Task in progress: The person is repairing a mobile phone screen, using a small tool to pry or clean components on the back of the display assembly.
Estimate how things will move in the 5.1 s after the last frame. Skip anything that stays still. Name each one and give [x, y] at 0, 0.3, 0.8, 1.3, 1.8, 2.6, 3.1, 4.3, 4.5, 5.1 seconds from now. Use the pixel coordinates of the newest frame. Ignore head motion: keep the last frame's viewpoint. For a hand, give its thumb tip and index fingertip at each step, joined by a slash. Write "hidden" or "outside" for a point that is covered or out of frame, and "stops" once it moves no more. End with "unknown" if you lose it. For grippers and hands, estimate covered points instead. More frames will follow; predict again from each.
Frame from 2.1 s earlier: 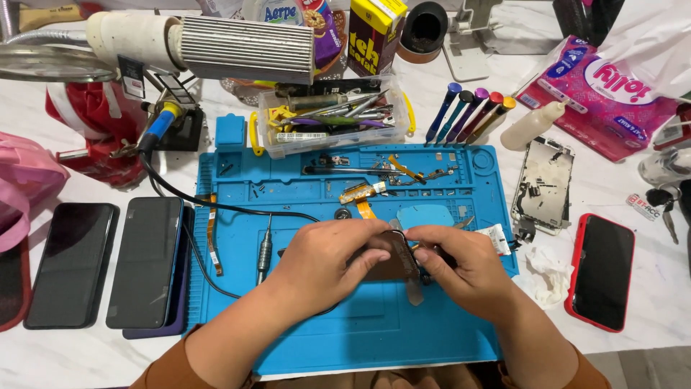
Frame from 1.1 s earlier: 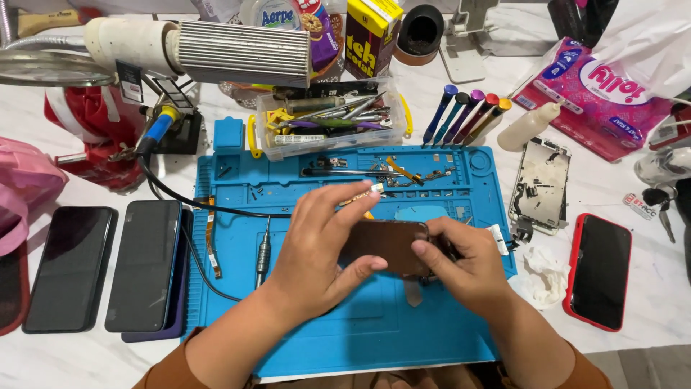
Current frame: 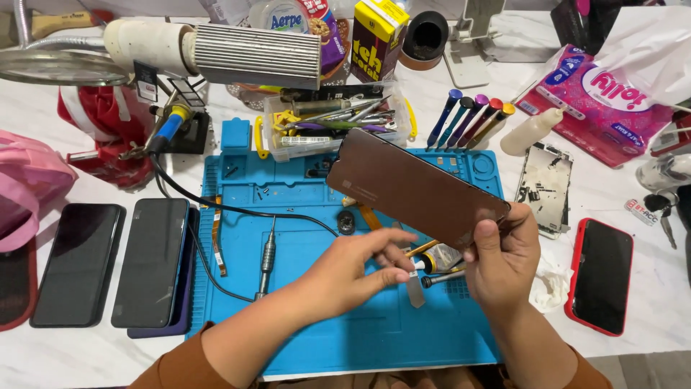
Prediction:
phone display panel: [417, 191] [383, 194] [348, 195] [337, 188] [340, 190] [348, 194] [344, 190] [343, 190] [344, 190] [354, 198]
left hand: [409, 277]/[417, 240] [380, 241]/[376, 198] [357, 216]/[342, 183] [348, 212]/[328, 166] [353, 217]/[328, 164] [358, 219]/[342, 175] [355, 216]/[336, 171] [354, 216]/[333, 169] [354, 217]/[335, 171] [364, 224]/[346, 175]
right hand: [487, 224]/[491, 226] [446, 239]/[444, 233] [420, 266]/[427, 265] [416, 272]/[404, 260] [413, 275]/[399, 254] [413, 272]/[407, 255] [456, 250]/[456, 240] [413, 273]/[402, 251] stops

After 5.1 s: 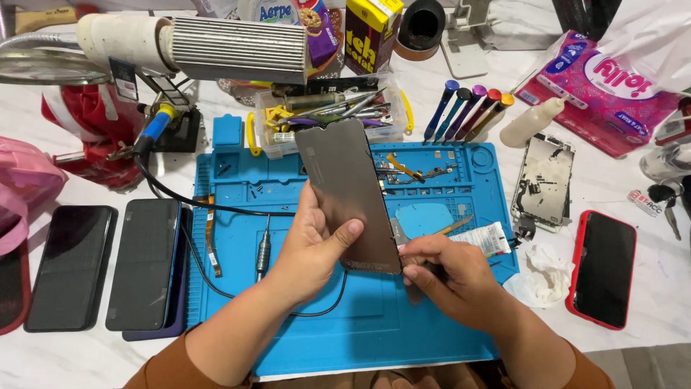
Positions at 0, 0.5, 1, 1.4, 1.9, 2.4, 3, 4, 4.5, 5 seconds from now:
phone display panel: [349, 196] [348, 196] [348, 196] [350, 197] [361, 207] [371, 216] [359, 206] [343, 190] stops
left hand: [359, 223]/[341, 171] [358, 221]/[341, 170] [359, 222]/[340, 175] [360, 223]/[342, 172] [369, 229]/[355, 178] [376, 240]/[365, 182] [367, 229]/[354, 179] [354, 219]/[334, 171] stops
right hand: [410, 272]/[402, 252] [413, 268]/[408, 250] [414, 268]/[408, 244] [411, 270]/[403, 245] [412, 268]/[409, 243] [418, 262]/[420, 240] [415, 269]/[413, 247] [410, 273]/[405, 253] [418, 267]/[415, 246] [411, 272]/[407, 249]

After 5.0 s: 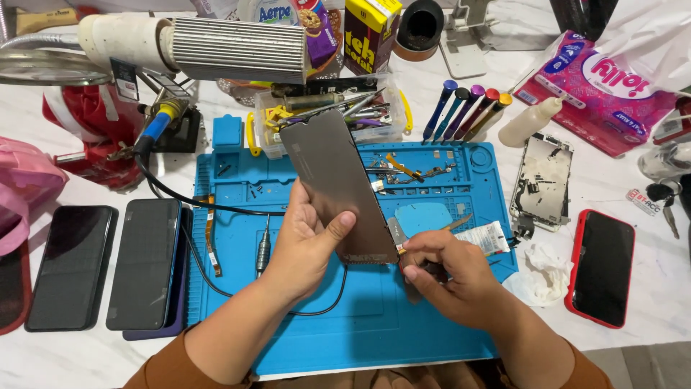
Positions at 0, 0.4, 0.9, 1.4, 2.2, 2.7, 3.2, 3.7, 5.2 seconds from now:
phone display panel: [338, 187] [348, 195] [339, 188] [337, 186] [345, 194] [354, 203] [367, 213] stops
left hand: [351, 215]/[331, 169] [358, 221]/[341, 174] [351, 216]/[331, 170] [350, 216]/[330, 169] [357, 223]/[338, 173] [363, 227]/[348, 174] [373, 236]/[360, 179] [371, 234]/[359, 179] [371, 234]/[364, 183]
right hand: [410, 271]/[406, 248] [414, 270]/[413, 246] [410, 272]/[407, 249] [412, 269]/[411, 246] [409, 271]/[406, 245] [412, 269]/[410, 244] [417, 263]/[417, 239] [416, 271]/[416, 246] [413, 283]/[419, 264]

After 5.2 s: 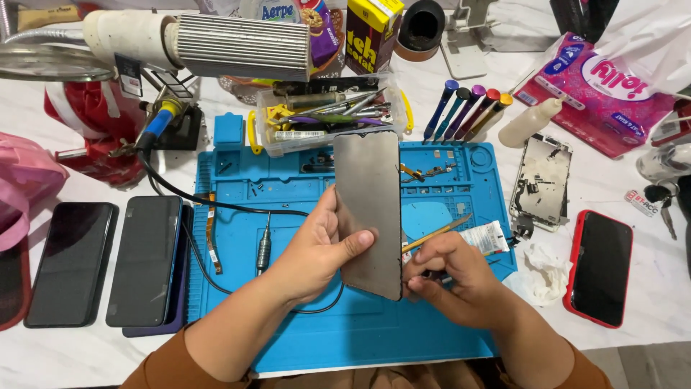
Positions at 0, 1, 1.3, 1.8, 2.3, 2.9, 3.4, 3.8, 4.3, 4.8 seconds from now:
phone display panel: [369, 213] [360, 200] [352, 194] [342, 186] [343, 189] [349, 199] [351, 205] [351, 197] stops
thin metal tweezers: hidden [446, 282] [449, 294] [439, 278] [435, 284] [435, 301] [432, 293] [437, 266] [430, 258] [431, 257]
left hand: [373, 233]/[366, 181] [363, 216]/[348, 169] [359, 216]/[339, 167] [350, 207]/[331, 162] [353, 212]/[333, 167] [356, 225]/[336, 168] [350, 231]/[333, 166] [351, 221]/[332, 162] [358, 214]/[341, 170] [356, 214]/[337, 167]
right hand: [414, 281]/[420, 263] [425, 250]/[424, 218] [426, 249]/[424, 242] [423, 248]/[415, 235] [419, 265]/[413, 251] [420, 285]/[406, 278] [416, 278]/[401, 277] [420, 264]/[411, 253] [414, 265]/[402, 257] [413, 268]/[404, 259]

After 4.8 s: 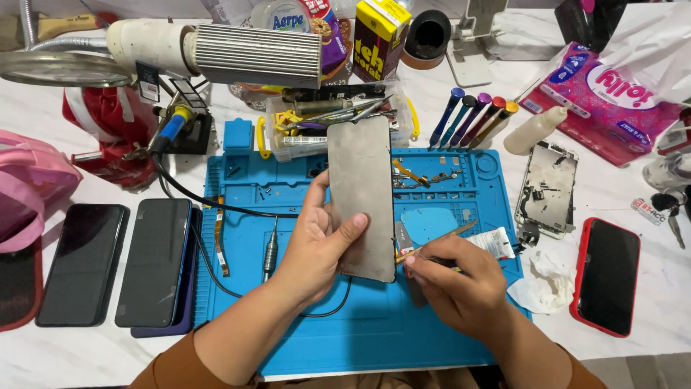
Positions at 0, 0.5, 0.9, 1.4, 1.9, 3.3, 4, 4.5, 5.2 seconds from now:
phone display panel: [362, 199] [358, 195] [360, 196] [366, 201] [361, 199] [394, 220] [410, 233] [411, 234] [400, 225]
thin metal tweezers: [437, 260] [434, 267] [435, 265] [438, 256] [436, 261] [472, 248] [491, 236] [490, 236] [474, 251]
left hand: [364, 216]/[345, 171] [360, 215]/[339, 167] [363, 216]/[344, 169] [366, 221]/[346, 172] [363, 220]/[340, 171] [388, 243]/[379, 195] [399, 256]/[394, 202] [398, 256]/[392, 202] [393, 247]/[384, 194]
right hand: [420, 271]/[411, 262] [418, 276]/[405, 268] [420, 275]/[407, 266] [426, 264]/[415, 254] [420, 269]/[407, 259] [460, 242]/[456, 233] [477, 232]/[471, 223] [478, 230]/[472, 221] [452, 238]/[446, 229]

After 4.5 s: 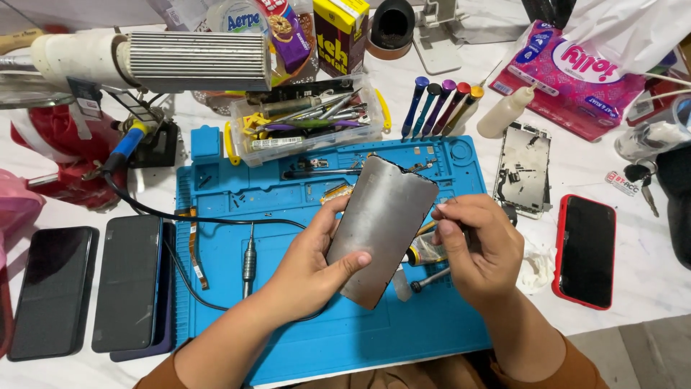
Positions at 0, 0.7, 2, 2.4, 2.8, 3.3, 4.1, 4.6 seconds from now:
phone display panel: [381, 230] [370, 222] [346, 205] [327, 193] [323, 190] [316, 186] [351, 221] [370, 233]
thin metal tweezers: [459, 226] [446, 242] hidden hidden hidden hidden [417, 251] [455, 232]
left hand: [368, 254]/[362, 199] [364, 245]/[353, 192] [344, 224]/[326, 179] [333, 216]/[308, 175] [328, 215]/[305, 172] [322, 209]/[298, 172] [353, 235]/[343, 194] [372, 257]/[361, 205]
right hand: [447, 220]/[440, 212] [423, 230]/[416, 222] [394, 254]/[386, 242] [387, 263]/[376, 251] [387, 268]/[373, 255] [386, 272]/[371, 257] [403, 247]/[399, 236] [444, 224]/[437, 219]

